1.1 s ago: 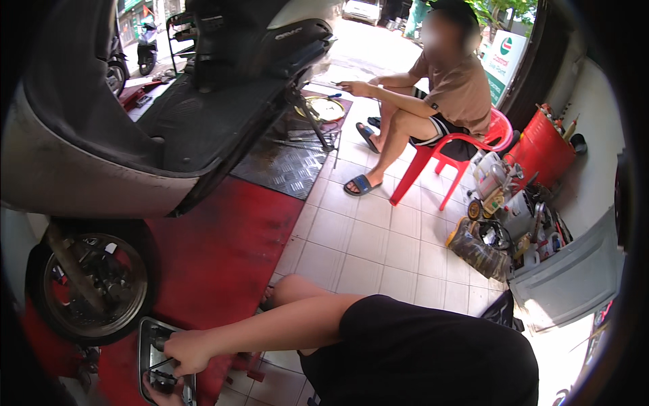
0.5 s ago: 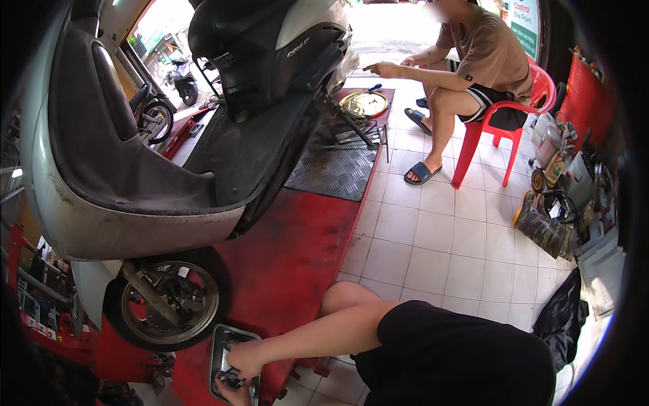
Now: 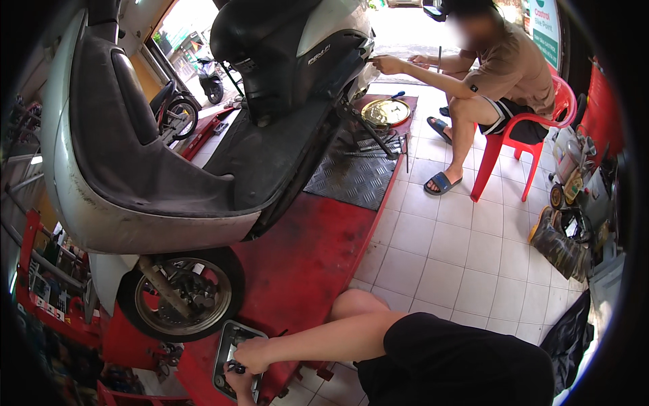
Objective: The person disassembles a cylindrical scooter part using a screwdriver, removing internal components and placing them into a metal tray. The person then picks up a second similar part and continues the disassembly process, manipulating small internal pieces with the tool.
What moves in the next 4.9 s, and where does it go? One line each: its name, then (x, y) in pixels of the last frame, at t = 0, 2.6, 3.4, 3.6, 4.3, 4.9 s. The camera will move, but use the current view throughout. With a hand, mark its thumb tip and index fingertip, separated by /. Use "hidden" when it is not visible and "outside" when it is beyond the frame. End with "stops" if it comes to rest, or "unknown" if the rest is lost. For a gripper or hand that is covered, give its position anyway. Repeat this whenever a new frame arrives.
long black screwdriver: (278, 337) (268, 354) (257, 337) (254, 351) (236, 366) (259, 353)
round metal motor end cap: (235, 367) (244, 376) stops
left hand: (255, 366)/(231, 358) (244, 377)/(227, 376) (261, 391)/(244, 384) (260, 398)/(246, 392) (255, 401)/(240, 394) (246, 381)/(236, 377)
right hand: (253, 371)/(251, 363) (264, 359)/(268, 353) (255, 346)/(259, 337) (256, 360)/(257, 352) (252, 365)/(252, 360) (267, 354)/(263, 344)

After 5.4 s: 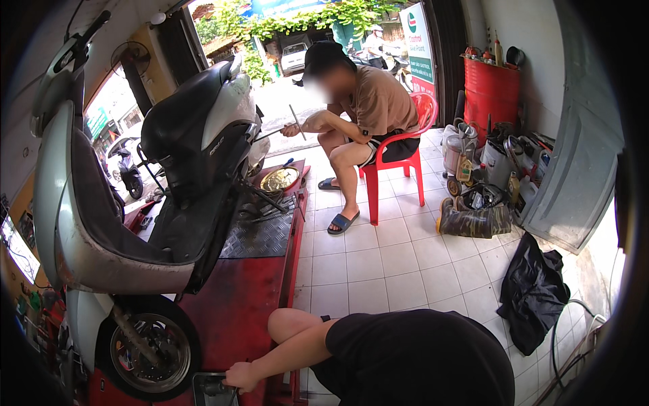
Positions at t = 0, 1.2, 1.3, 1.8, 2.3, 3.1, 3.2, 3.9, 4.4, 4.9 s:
long black screwdriver: (234, 394) (227, 401) (226, 405) (215, 387) (201, 387) (220, 392) (220, 392) (214, 378) (222, 385) outside
cylindrical metal starter motor: (213, 386) (213, 386) (213, 386) (213, 386) (213, 386) (213, 386) (213, 386) (213, 386) (215, 384) outside
right hand: (240, 393)/(237, 386) (233, 404)/(228, 395) (231, 402)/(226, 394) (217, 390)/(217, 383) (203, 384)/(204, 381) (223, 392)/(224, 383) (222, 394)/(223, 385) (220, 385)/(222, 375) (230, 391)/(228, 379) outside

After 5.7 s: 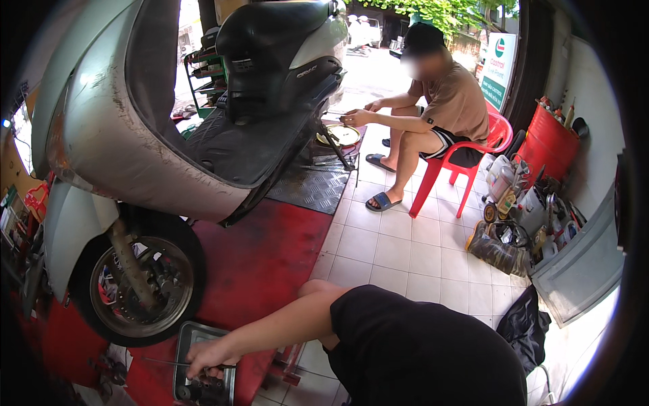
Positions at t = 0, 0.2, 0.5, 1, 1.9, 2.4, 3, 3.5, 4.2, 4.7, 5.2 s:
long black screwdriver: (201, 365) (213, 363) (231, 377) (232, 395) outside (220, 400) outside stops
cylindrical metal starter motor: (203, 394) (202, 401) outside outside outside outside outside (222, 405) stops
left hand: outside outside/(168, 405) outside/(179, 403) outside/(184, 403) outside/(176, 397) outside/(170, 404) (182, 405)/(191, 403) (192, 393)/(203, 395) stops
right hand: (192, 378)/(196, 381) (210, 371)/(217, 375) (221, 374)/(226, 382) (239, 390)/(252, 400) outside (230, 400)/(235, 401) outside outside outside outside outside

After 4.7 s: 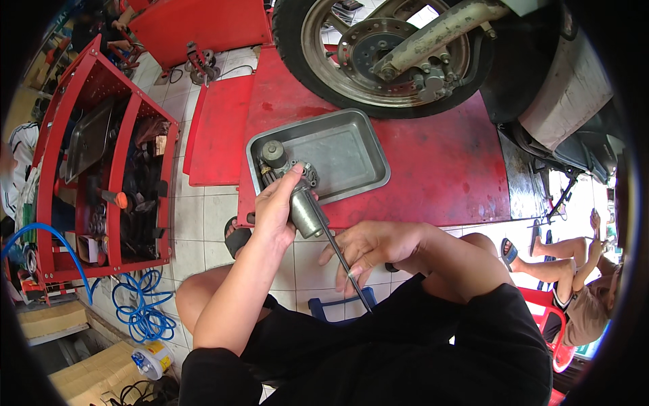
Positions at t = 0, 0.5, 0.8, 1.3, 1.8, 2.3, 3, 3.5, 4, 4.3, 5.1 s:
long black screwdriver: (341, 258) (342, 259) (344, 257) (343, 251) (343, 242) (345, 244) (348, 254) (344, 243) (360, 194) (362, 199) (358, 193)
cylindrical metal starter motor: (303, 210) (304, 210) (305, 209) (304, 208) (303, 207) (306, 208) (305, 206) (303, 205) (313, 208) (322, 208) (321, 208)
right hand: (348, 275)/(328, 267) (349, 276)/(328, 264) (345, 275)/(321, 258) (343, 261)/(321, 248) (343, 259)/(323, 244) (353, 259)/(327, 245) (353, 253)/(326, 244) (344, 251)/(330, 242) (344, 200)/(340, 200) (338, 201)/(339, 200) (334, 203)/(334, 204)

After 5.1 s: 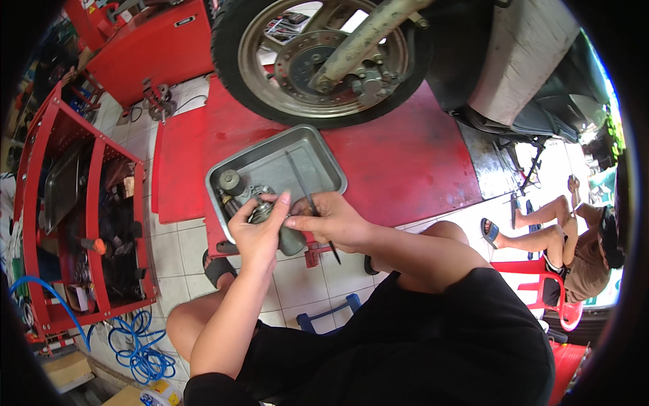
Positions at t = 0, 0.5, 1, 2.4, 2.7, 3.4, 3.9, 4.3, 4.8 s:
long black screwdriver: (313, 208) (314, 210) (313, 212) (316, 210) (314, 209) (312, 211) (313, 195) (316, 229) (311, 226)
cylindrical metal starter motor: (280, 228) (282, 231) (283, 234) (290, 237) (289, 236) (289, 235) (273, 227) (238, 217) (238, 218)
left hand: (283, 196)/(277, 200) (284, 197)/(279, 202) (286, 200)/(281, 206) (288, 198)/(285, 205) (278, 197)/(277, 204) (278, 196)/(277, 203) (256, 186)/(261, 197) (207, 176)/(223, 189) unknown
right hand: (290, 221)/(292, 222) (291, 224)/(294, 224) (293, 228)/(297, 227) (296, 223)/(301, 227) (292, 224)/(294, 224) (290, 227)/(293, 227) (298, 203)/(297, 206) (320, 234)/(319, 231) (322, 235)/(319, 232)

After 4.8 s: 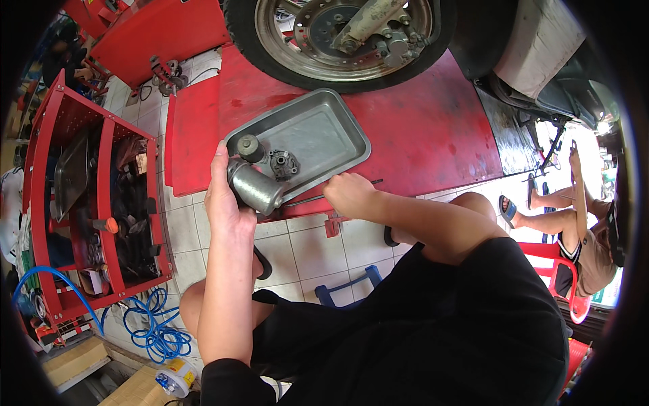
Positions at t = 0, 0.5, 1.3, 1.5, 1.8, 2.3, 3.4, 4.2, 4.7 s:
long black screwdriver: (333, 194) (356, 136) (319, 173) (329, 183) (332, 196) (335, 190) (335, 209) (335, 208) (330, 201)
cylindrical metal starter motor: (258, 184) (258, 184) (257, 184) (259, 182) (293, 182) (292, 171) (282, 184) stops
right hand: (344, 203)/(341, 199) (356, 141)/(357, 140) (315, 182)/(306, 182) (321, 190)/(307, 185) (301, 213)/(317, 194) (316, 168)/(312, 198) (331, 199)/(321, 220) stops

